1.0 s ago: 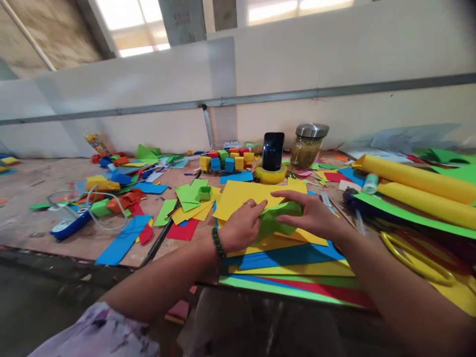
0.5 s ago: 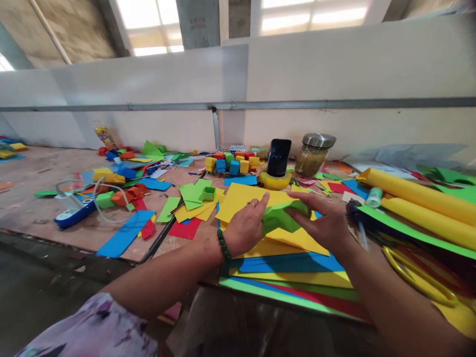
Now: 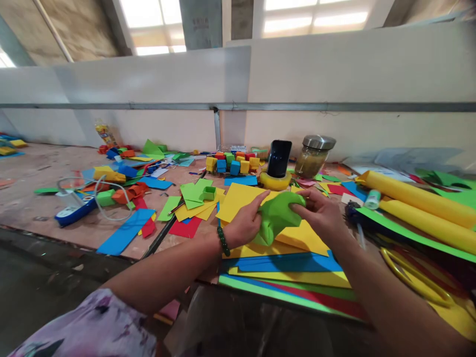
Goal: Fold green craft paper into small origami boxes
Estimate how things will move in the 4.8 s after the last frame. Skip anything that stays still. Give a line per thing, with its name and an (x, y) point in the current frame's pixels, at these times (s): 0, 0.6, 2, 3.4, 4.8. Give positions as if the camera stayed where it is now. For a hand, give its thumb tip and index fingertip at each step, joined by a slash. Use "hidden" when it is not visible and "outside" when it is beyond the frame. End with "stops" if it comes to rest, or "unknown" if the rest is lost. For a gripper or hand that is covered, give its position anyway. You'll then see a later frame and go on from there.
creased green origami paper: (278, 215) (283, 217) (274, 229) (276, 224) (272, 248)
left hand: (259, 215)/(272, 193) (262, 222)/(274, 209) (265, 217)/(274, 208) (274, 218)/(273, 203) (263, 229)/(267, 236)
right hand: (289, 205)/(292, 199) (289, 207)/(290, 186) (289, 215)/(281, 218) (275, 219)/(273, 212) (274, 220)/(269, 201)

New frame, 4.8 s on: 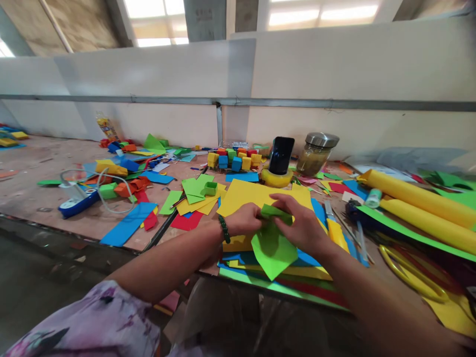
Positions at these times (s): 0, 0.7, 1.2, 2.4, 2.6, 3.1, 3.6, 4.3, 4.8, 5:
creased green origami paper: (273, 243) (273, 221) (272, 224) (272, 226) (273, 228) (274, 231) (272, 217) (271, 214) (273, 207) (275, 212)
left hand: (264, 225)/(267, 231) (267, 201)/(270, 205) (267, 203)/(270, 210) (264, 209)/(268, 215) (266, 209)/(269, 216) (268, 212)/(271, 219) (266, 200)/(268, 205) (269, 198)/(270, 201) (264, 197)/(264, 196) (264, 201)/(268, 204)
right hand: (275, 216)/(271, 197) (280, 206)/(283, 201) (281, 209)/(280, 203) (281, 211)/(281, 207) (286, 208)/(283, 209) (284, 205)/(278, 211) (277, 211)/(278, 207) (279, 208)/(280, 206) (281, 203)/(283, 207) (279, 205)/(285, 214)

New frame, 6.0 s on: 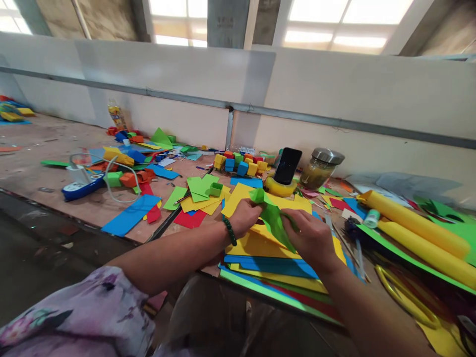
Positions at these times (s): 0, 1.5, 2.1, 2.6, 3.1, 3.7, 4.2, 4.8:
creased green origami paper: (273, 219) (277, 226) (279, 235) (278, 241) (277, 238) (278, 237) (281, 238) (277, 241)
left hand: (266, 206)/(271, 208) (271, 215)/(274, 220) (270, 219)/(273, 223) (270, 226)/(278, 231) (269, 221)/(272, 229) (270, 219)/(276, 227) (270, 220)/(277, 226) (269, 221)/(274, 228)
right hand: (284, 217)/(280, 211) (285, 215)/(281, 210) (280, 218)/(277, 218) (282, 225)/(280, 226) (280, 221)/(281, 222) stops

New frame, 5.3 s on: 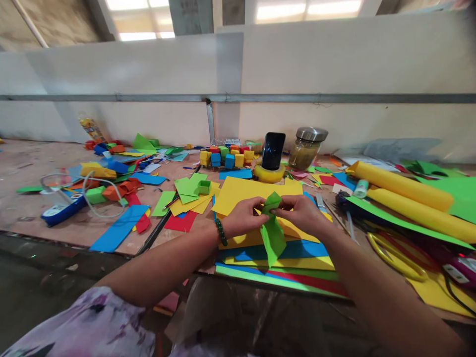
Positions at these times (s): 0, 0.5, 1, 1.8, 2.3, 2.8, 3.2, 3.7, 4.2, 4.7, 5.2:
creased green origami paper: (271, 230) (270, 231) (274, 225) (266, 222) (268, 225) (273, 229) (272, 222) (268, 229) (267, 227) (268, 230) (271, 232)
left hand: (266, 217)/(273, 209) (262, 210)/(269, 215) (262, 206)/(267, 209) (259, 202)/(262, 206) (260, 205)/(267, 208) (261, 208)/(265, 214) (258, 211)/(266, 213) (257, 210)/(264, 212) (258, 212)/(263, 213) (261, 212)/(265, 216) (262, 212)/(265, 218)
right hand: (270, 210)/(271, 212) (268, 209)/(276, 207) (271, 209)/(266, 209) (275, 196)/(273, 204) (272, 210)/(264, 210) (274, 207)/(272, 211) (271, 217)/(267, 214) (268, 222)/(262, 213) (273, 212)/(263, 212) (271, 218)/(263, 215) (280, 218)/(264, 221)

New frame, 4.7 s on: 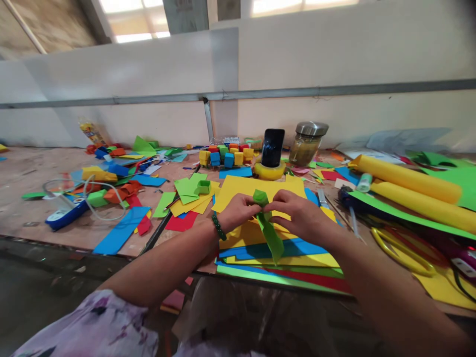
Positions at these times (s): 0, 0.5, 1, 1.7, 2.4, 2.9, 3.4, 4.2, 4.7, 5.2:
creased green origami paper: (269, 228) (272, 230) (273, 231) (270, 230) (271, 234) (267, 233) (269, 229) (271, 223) (272, 226) (259, 218)
right hand: (272, 216)/(263, 213) (280, 215)/(264, 219) (275, 218)/(267, 225) (277, 210)/(269, 213) (271, 212)/(265, 208) (267, 212)/(271, 217) (273, 203)/(268, 202) (269, 206)/(268, 209) (267, 208)/(267, 211) (268, 200)/(264, 198)

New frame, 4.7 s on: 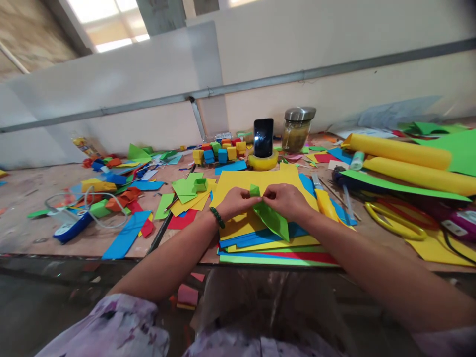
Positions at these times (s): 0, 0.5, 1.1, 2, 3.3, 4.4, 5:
creased green origami paper: (269, 213) (255, 207) (260, 203) (247, 180) (259, 194) (263, 181) (253, 189)
left hand: (259, 198)/(252, 207) (251, 190)/(257, 188) (260, 200)/(269, 197) (239, 182)/(253, 173) (255, 193)/(263, 185) (261, 196)/(259, 163) (241, 183)/(242, 175)
right hand: (263, 197)/(264, 200) (262, 188)/(259, 188) (267, 182)/(264, 192) (255, 176)/(250, 180) (259, 191)/(257, 194) (259, 182)/(255, 177) (262, 171)/(260, 178)

